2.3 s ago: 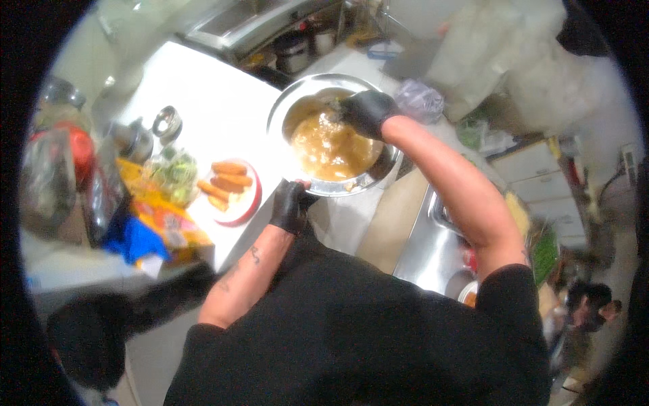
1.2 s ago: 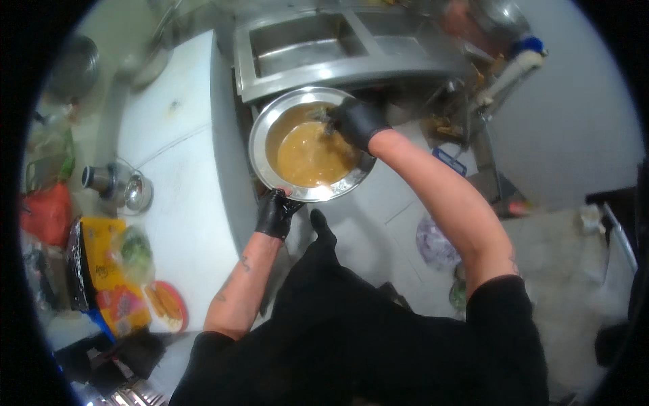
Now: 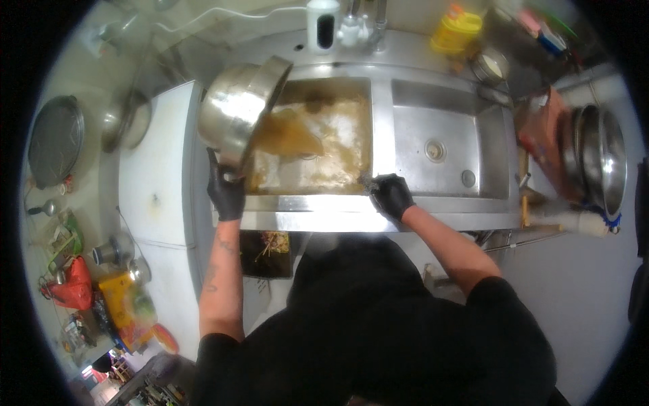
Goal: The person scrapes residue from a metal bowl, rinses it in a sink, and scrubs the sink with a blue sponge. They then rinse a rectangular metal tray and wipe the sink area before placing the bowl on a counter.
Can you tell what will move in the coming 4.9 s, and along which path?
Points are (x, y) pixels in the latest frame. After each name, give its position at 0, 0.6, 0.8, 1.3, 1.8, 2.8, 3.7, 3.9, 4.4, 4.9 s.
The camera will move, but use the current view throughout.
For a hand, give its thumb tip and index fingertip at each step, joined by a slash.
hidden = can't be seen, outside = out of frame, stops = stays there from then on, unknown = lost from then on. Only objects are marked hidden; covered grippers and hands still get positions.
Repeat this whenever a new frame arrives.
wide-rimmed steel bowl: (243, 110) (251, 107) (264, 116) (306, 130) (329, 134) (321, 135) (297, 113) (295, 108) (285, 110) (249, 100)
steel wool scrubber: (366, 183) (391, 163) (396, 158) (372, 126) (351, 99) (276, 117) (282, 144) (280, 146) (313, 126) (341, 111)
left hand: (240, 174)/(214, 149) (242, 155)/(235, 152) (248, 155)/(246, 151) (270, 160)/(273, 160) (288, 158)/(293, 160) (286, 164)/(289, 158) (275, 151)/(274, 147) (274, 152)/(273, 147) (270, 153)/(263, 148) (242, 158)/(229, 142)
right hand: (376, 189)/(378, 190) (392, 167)/(392, 165) (395, 159)/(398, 158) (351, 52)/(351, 35) (346, 101)/(349, 95) (276, 122)/(271, 119) (284, 141)/(285, 138) (280, 152)/(280, 145) (333, 120)/(333, 121) (342, 111)/(343, 114)

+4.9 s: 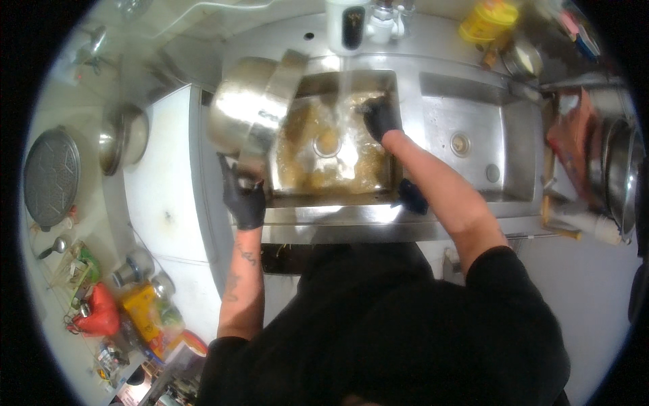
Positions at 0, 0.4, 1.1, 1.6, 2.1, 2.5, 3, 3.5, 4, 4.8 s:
wide-rimmed steel bowl: (258, 110) (291, 127) (331, 136) (351, 138) (358, 140) (348, 142) (279, 133) (272, 129) (238, 115) (208, 129)
steel wool scrubber: (363, 108) (370, 115) (344, 157) (325, 121) (366, 95) (343, 102) (360, 71) (430, 53) (433, 40) (436, 22)
blue sponge cloth: (411, 197) (411, 197) (411, 197) (411, 197) (411, 197) (411, 197) (411, 197) (411, 197) (411, 197) (450, 116)
left hand: (259, 176)/(241, 162) (272, 172)/(271, 168) (299, 178)/(303, 174) (312, 177)/(312, 182) (311, 164)/(314, 167) (306, 166)/(308, 165) (256, 180)/(253, 178) (264, 187)/(242, 161) (238, 175)/(227, 173) (212, 167)/(225, 154)
right hand: (365, 109)/(365, 111) (373, 117)/(366, 113) (338, 154)/(338, 147) (320, 132)/(320, 129) (366, 102)/(363, 97) (335, 105)/(333, 101) (362, 81)/(365, 78) (420, 57)/(427, 55) (401, 156)/(399, 141) (459, 102)/(450, 101)

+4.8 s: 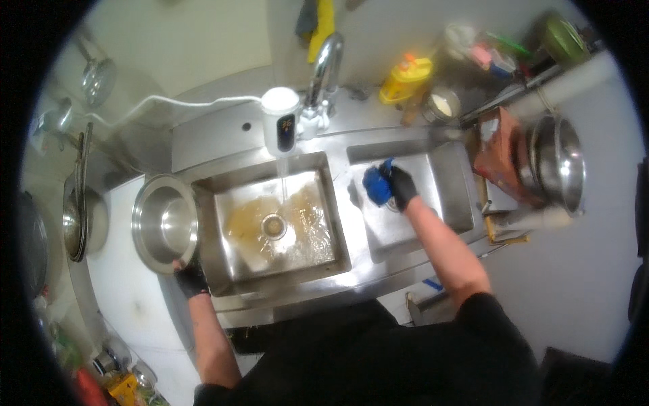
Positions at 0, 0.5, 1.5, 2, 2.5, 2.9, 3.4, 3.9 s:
blue sponge cloth: (378, 184) (410, 82) (344, 155) (288, 194) (289, 190) (280, 192) (286, 197) (289, 203)
left hand: (174, 260)/(184, 246) (179, 287)/(199, 277) (253, 253)/(258, 248) (289, 193)/(287, 190) (295, 188)/(291, 185) (277, 193)/(272, 189) (282, 186)/(279, 184) (283, 188)/(284, 190)
right hand: (384, 167)/(377, 167) (402, 70)/(407, 63) (350, 130)/(344, 134) (289, 181)/(284, 184) (295, 181)/(285, 180) (300, 184)/(291, 178) (292, 189)/(284, 186) (288, 191)/(282, 190)

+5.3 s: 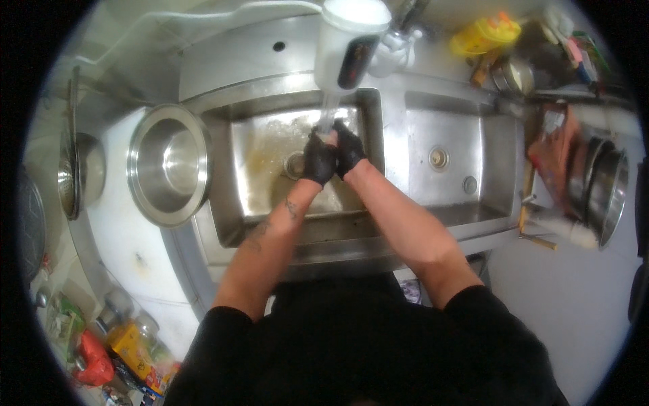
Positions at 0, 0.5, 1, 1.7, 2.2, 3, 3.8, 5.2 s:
blue sponge cloth: (331, 137) (333, 137) (318, 142) (322, 141) (325, 148) (321, 143) hidden (313, 127)
left hand: (333, 135)/(331, 125) (324, 127)/(323, 119) (312, 126)/(315, 124) (320, 123)/(314, 123) (317, 120)/(319, 122) (311, 129)/(324, 129) (322, 131)/(318, 131) (314, 127)/(310, 128)
right hand: (335, 120)/(321, 120) (328, 126)/(320, 124) (323, 139)/(317, 137) (333, 139)/(322, 135) (331, 130)/(321, 126) (317, 129)/(313, 127) (313, 130)/(313, 129) (318, 122)/(312, 123)

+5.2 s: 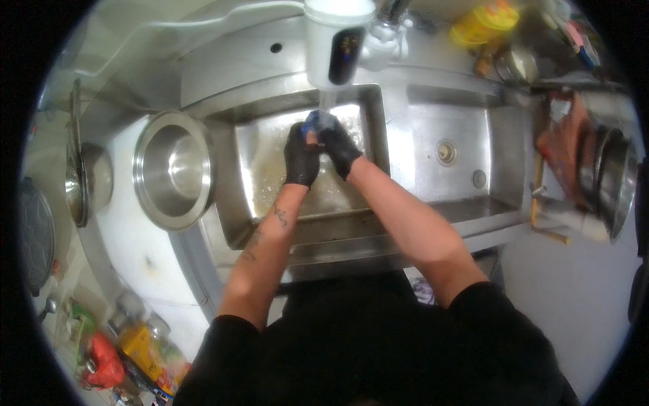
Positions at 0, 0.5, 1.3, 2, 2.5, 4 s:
blue sponge cloth: (314, 126) (323, 138) (270, 162) (264, 213) (249, 225) (244, 221)
left hand: (315, 126)/(312, 127) (320, 119)/(340, 119) (266, 144)/(269, 157) (255, 206)/(259, 186) (252, 206)/(252, 218) (232, 209)/(245, 225)
right hand: (319, 121)/(313, 122) (322, 144)/(322, 139) (363, 72)/(359, 61) (324, 150)/(325, 149) (325, 151)/(326, 149) (270, 170)/(268, 170)

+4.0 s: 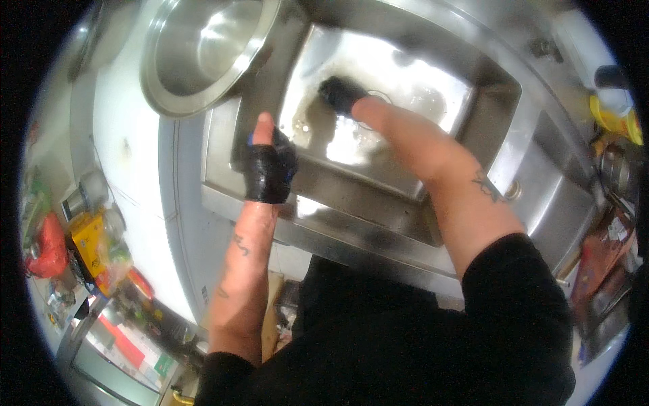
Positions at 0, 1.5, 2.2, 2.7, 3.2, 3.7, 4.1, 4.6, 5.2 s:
wide-rimmed steel bowl: (211, 43) (211, 43) (211, 43) (211, 43) (211, 43) (211, 43) (211, 43) (219, 23) (351, 109)
blue sponge cloth: (272, 140) (205, 232) (200, 273) (216, 290) (210, 289) (192, 262) (218, 199) (233, 107) (322, 219)
metal drain strainer: hidden (371, 108) (361, 117) (220, 260) (222, 258) (337, 141) (375, 109) (379, 125) hidden
left hand: (264, 116)/(271, 146) (171, 213)/(206, 212) (178, 262)/(196, 262) (195, 281)/(210, 283) (189, 277)/(204, 278) (177, 249)/(187, 234) (200, 163)/(219, 152) (219, 75)/(238, 75) (313, 188)/(321, 188)
right hand: (327, 94)/(324, 92) (375, 118)/(376, 115) (364, 121)/(365, 117) (235, 253)/(228, 247) (223, 237)/(215, 243) (347, 147)/(332, 135) (383, 123)/(379, 117) (464, 142)/(461, 121) (596, 100)/(584, 60)

